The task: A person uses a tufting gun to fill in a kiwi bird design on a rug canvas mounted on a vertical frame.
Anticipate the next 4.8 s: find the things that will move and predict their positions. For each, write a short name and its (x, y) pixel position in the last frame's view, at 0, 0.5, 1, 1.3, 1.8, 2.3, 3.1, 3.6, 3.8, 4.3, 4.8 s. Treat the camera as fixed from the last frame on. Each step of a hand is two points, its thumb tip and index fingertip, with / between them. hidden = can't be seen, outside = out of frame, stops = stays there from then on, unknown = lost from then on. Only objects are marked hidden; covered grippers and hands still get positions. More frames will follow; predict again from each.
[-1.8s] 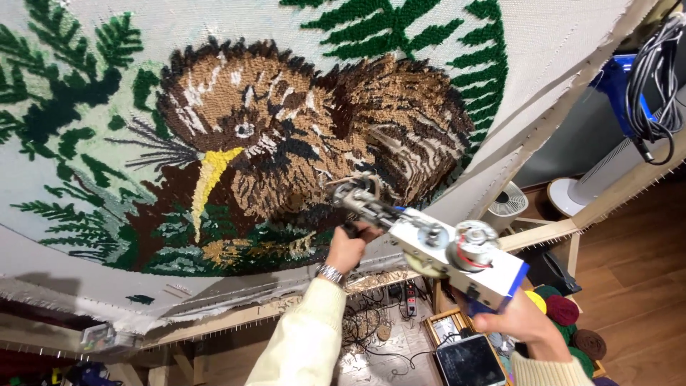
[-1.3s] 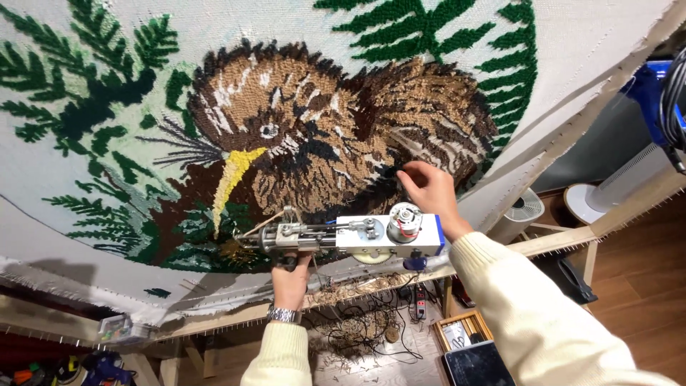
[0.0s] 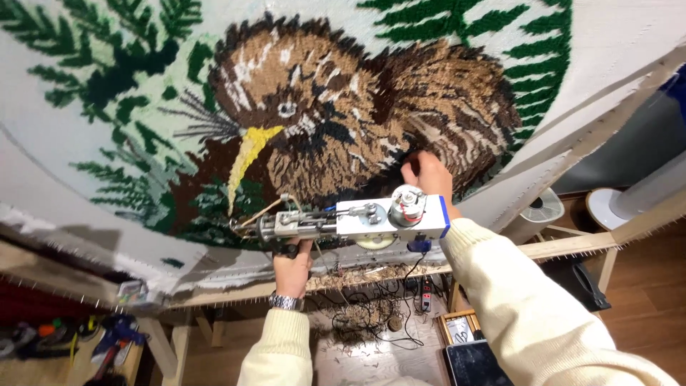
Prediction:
silver and blue tufting gun: (356, 221) (407, 213) (491, 238) (503, 237) (494, 235) (513, 237) (520, 230) (509, 227) (512, 229) (508, 228) (494, 223)
left hand: (309, 237)/(312, 244) (353, 231)/(346, 232) (424, 253)/(402, 241) (376, 233)/(374, 231) (380, 226)/(375, 221) (399, 227)/(396, 225) (426, 253)/(409, 236) (443, 225)/(440, 222) (443, 228)/(439, 226) (426, 221)/(431, 203) (430, 213)/(426, 204)
right hand: (403, 165)/(409, 163) (525, 230)/(465, 214) (509, 278)/(515, 281) (522, 281)/(514, 275) (517, 278)/(514, 282) (535, 279)/(532, 282) (537, 272)/(532, 267) (524, 272)/(537, 263) (524, 276)/(538, 264) (511, 274)/(531, 263) (493, 268)/(511, 257)

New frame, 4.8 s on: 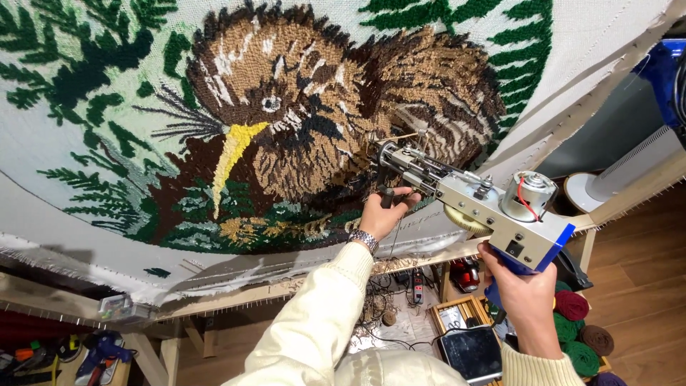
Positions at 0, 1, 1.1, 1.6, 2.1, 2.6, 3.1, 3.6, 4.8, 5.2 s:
silver and blue tufting gun: (478, 205) (439, 201) (439, 202) (437, 195) (442, 196) (487, 212) (475, 216) (463, 209) (446, 188) (485, 201)
left hand: (415, 200)/(411, 192) (394, 177)/(389, 178) (393, 178)/(389, 178) (395, 173)/(391, 174) (396, 171)/(388, 167) (429, 195)/(426, 198) (427, 206)/(424, 199) (411, 204)/(418, 195) (404, 170)/(394, 165) (425, 182)/(423, 183)
right hand: (480, 248)/(497, 236) (435, 247)/(450, 222) (434, 248)/(453, 222) (434, 244)/(451, 218) (436, 240)/(460, 228) (484, 263)/(497, 255) (479, 272)/(489, 249) (469, 258)/(486, 233) (451, 234)/(468, 203) (492, 248)/(497, 241)

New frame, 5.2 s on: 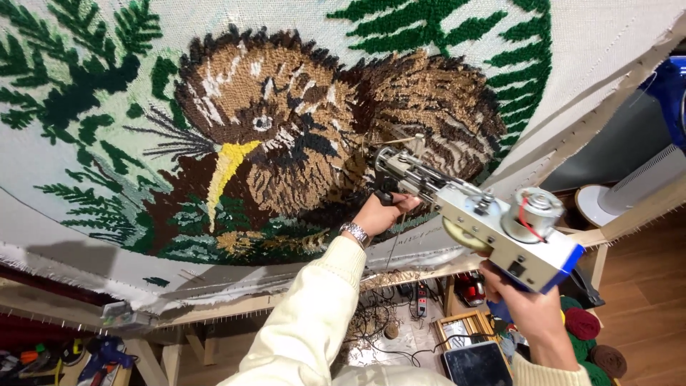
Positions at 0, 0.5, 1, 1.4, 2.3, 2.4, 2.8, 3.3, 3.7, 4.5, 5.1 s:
silver and blue tufting gun: (479, 223) (478, 235) (463, 222) (442, 209) (450, 205) (459, 208) (492, 225) (472, 226) (460, 212) (441, 204) (474, 212)
left hand: (419, 201)/(418, 200) (427, 222)/(425, 214) (420, 214)/(418, 207) (405, 195)/(402, 193) (407, 189)/(395, 182) (412, 195)/(409, 198) (421, 209)/(429, 206) (404, 229)/(422, 213) (420, 207)/(416, 199) (402, 183)/(390, 191) (411, 198)/(417, 197)
right hand: (485, 273)/(491, 266) (484, 288)/(494, 262) (468, 274)/(496, 241) (444, 261)/(461, 235) (452, 257)/(474, 227) (466, 260)/(484, 241) (498, 280)/(507, 267) (481, 278)/(488, 256) (464, 268)/(477, 253) (448, 253)/(465, 222) (481, 260)/(483, 244)

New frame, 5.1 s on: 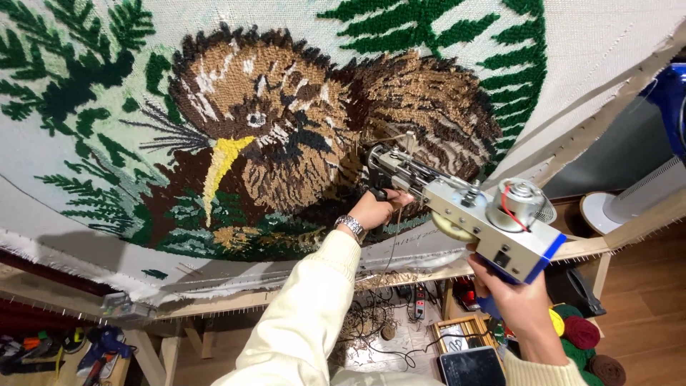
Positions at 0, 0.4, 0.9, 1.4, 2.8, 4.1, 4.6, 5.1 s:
silver and blue tufting gun: (467, 214) (481, 231) (462, 226) (435, 218) (431, 210) (505, 237) (503, 245) (499, 241)
left hand: (407, 199)/(413, 198) (423, 219)/(423, 209) (415, 222)/(417, 212) (401, 200)/(395, 201) (393, 186)/(391, 187) (352, 159)/(354, 145) (348, 149)/(347, 146) (346, 157)/(357, 143)
right hand: (471, 263)/(475, 247) (484, 283)/(494, 269) (468, 279)/(476, 262) (440, 269)/(460, 231) (423, 258)/(442, 236) (502, 293)/(513, 283) (500, 298)/(507, 286) (494, 295)/(504, 285)

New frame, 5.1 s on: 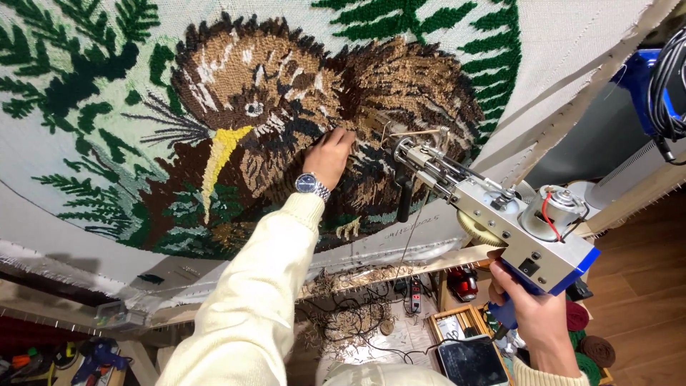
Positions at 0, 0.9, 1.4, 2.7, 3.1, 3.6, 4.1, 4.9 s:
silver and blue tufting gun: (495, 214) (488, 215) (485, 217) (481, 220) (471, 219) (454, 208) (429, 198) (428, 199)
left hand: (343, 149)/(353, 135) (351, 145)/(352, 137) (350, 145)/(351, 137) (380, 185)/(370, 186) (415, 204)/(408, 201) (412, 199)/(406, 199) (392, 188)/(389, 183) (387, 182)/(385, 175)
right hand: (494, 266)/(502, 256) (490, 267)/(498, 258) (489, 267)/(497, 259) (486, 268)/(493, 267) (476, 271)/(481, 262) (459, 254)/(464, 247) (428, 245)/(440, 221) (428, 247)/(449, 219)

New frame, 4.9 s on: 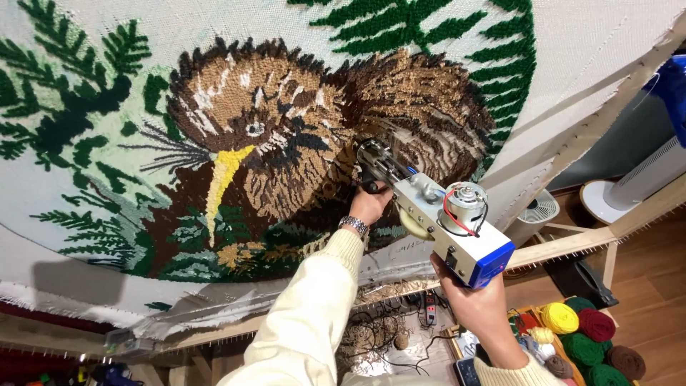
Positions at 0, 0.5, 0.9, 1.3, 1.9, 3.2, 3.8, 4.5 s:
silver and blue tufting gun: (434, 214) (456, 222) (486, 234) (466, 238) (442, 217) (438, 220) (478, 232) (463, 238)
left hand: (391, 196)/(389, 189) (401, 204)/(399, 200) (426, 214)/(426, 211) (419, 224)/(413, 218) (405, 205)/(402, 202) (396, 196)/(393, 192) (415, 210)/(412, 208) (417, 227)/(409, 217)
right hand: (436, 272)/(457, 239) (458, 273)/(481, 255) (491, 290)/(496, 289) (472, 296)/(482, 279) (443, 273)/(458, 246) (435, 268)/(451, 245) (484, 283)/(487, 280) (470, 293)/(477, 285)

